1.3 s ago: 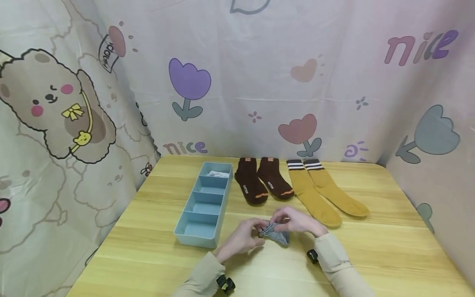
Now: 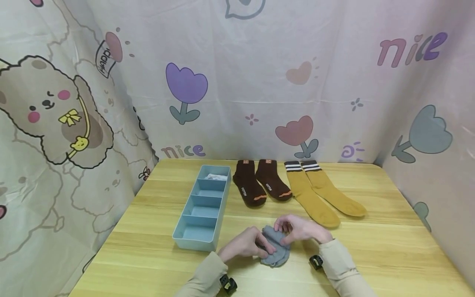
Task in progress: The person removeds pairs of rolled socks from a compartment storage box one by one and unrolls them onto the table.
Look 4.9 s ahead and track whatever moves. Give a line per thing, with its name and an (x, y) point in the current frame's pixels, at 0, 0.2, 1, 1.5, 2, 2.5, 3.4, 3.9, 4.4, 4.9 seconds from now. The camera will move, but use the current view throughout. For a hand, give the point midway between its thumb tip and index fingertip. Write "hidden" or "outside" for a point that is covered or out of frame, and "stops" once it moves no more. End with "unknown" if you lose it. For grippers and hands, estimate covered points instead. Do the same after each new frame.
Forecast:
left hand: (266, 259) (266, 260) (266, 260) (265, 261) (265, 261) (265, 261) (264, 262) (263, 264) (262, 257) (254, 239)
right hand: (276, 242) (277, 238) (274, 225) (275, 230) (273, 233) (274, 227) (283, 226) (290, 222) (291, 230) (297, 238)

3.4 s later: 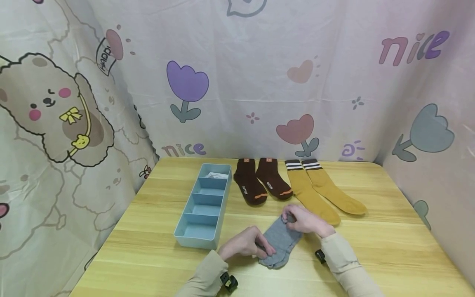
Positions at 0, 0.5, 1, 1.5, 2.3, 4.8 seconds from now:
gray ankle sock: (281, 240) (282, 239) (281, 241) (280, 242) (296, 245) (363, 243)
gray ankle sock: (282, 248) (283, 247) (282, 250) (278, 252) (293, 258) (336, 260)
left hand: (265, 260) (264, 262) (263, 255) (255, 237) (269, 236) (331, 226)
right hand: (284, 224) (291, 220) (292, 228) (298, 236) (325, 258) unknown

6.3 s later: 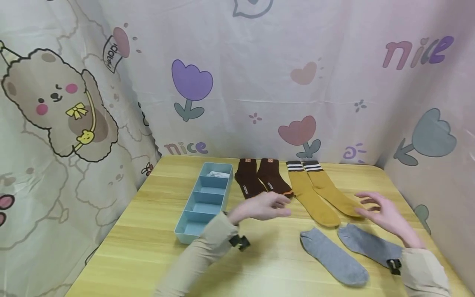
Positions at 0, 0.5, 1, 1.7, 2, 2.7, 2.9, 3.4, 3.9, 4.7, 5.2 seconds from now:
blue compartment storage box: (205, 204) (205, 204) (205, 204) (205, 204) (205, 204) (205, 204) (205, 204) (205, 204) (207, 215) (207, 217) (201, 214)
left hand: (287, 211) (216, 188) (187, 196) (184, 201) (184, 202) (184, 208) (185, 210) (186, 212) (186, 213) (185, 213) (178, 211)
right hand: (354, 205) (304, 190) (271, 185) (242, 184) (233, 180) (212, 173) (209, 176) (205, 185) (206, 185) (210, 184) (210, 174)

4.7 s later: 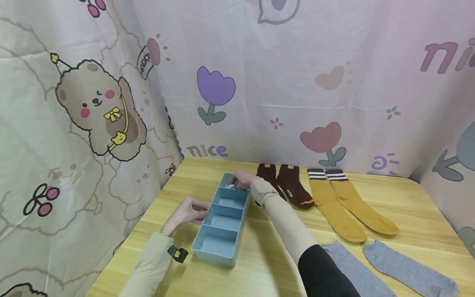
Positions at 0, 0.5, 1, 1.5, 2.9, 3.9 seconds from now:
blue compartment storage box: (223, 220) (219, 217) (213, 210) stops
white ankle sock: (233, 185) (230, 177) (249, 210) (269, 236) (275, 249) (275, 249)
white ankle sock: (233, 186) (231, 180) (250, 213) (271, 240) (275, 253) (274, 255)
left hand: (204, 214) (197, 211) (200, 198) (253, 237) (258, 248) (261, 256)
right hand: (228, 187) (229, 177) (247, 209) (272, 237) (283, 246) (281, 247)

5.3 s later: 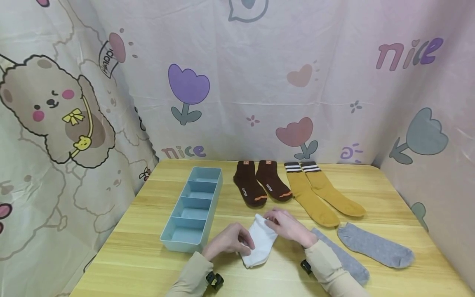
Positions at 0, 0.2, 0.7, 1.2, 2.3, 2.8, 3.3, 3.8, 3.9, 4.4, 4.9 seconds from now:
white ankle sock: (260, 240) (260, 240) (261, 240) (261, 241) (257, 236) (256, 236) (252, 234) (246, 235) (246, 235) (246, 235) hidden
white ankle sock: (260, 247) (260, 247) (261, 247) (261, 247) (257, 244) (256, 244) (252, 244) (244, 246) stops
left hand: (246, 255) (246, 254) (246, 255) (245, 256) (231, 229) (233, 226) (228, 220) stops
right hand: (262, 224) (262, 227) (263, 221) (264, 222) (279, 239) (274, 244) (269, 251) (260, 257) stops

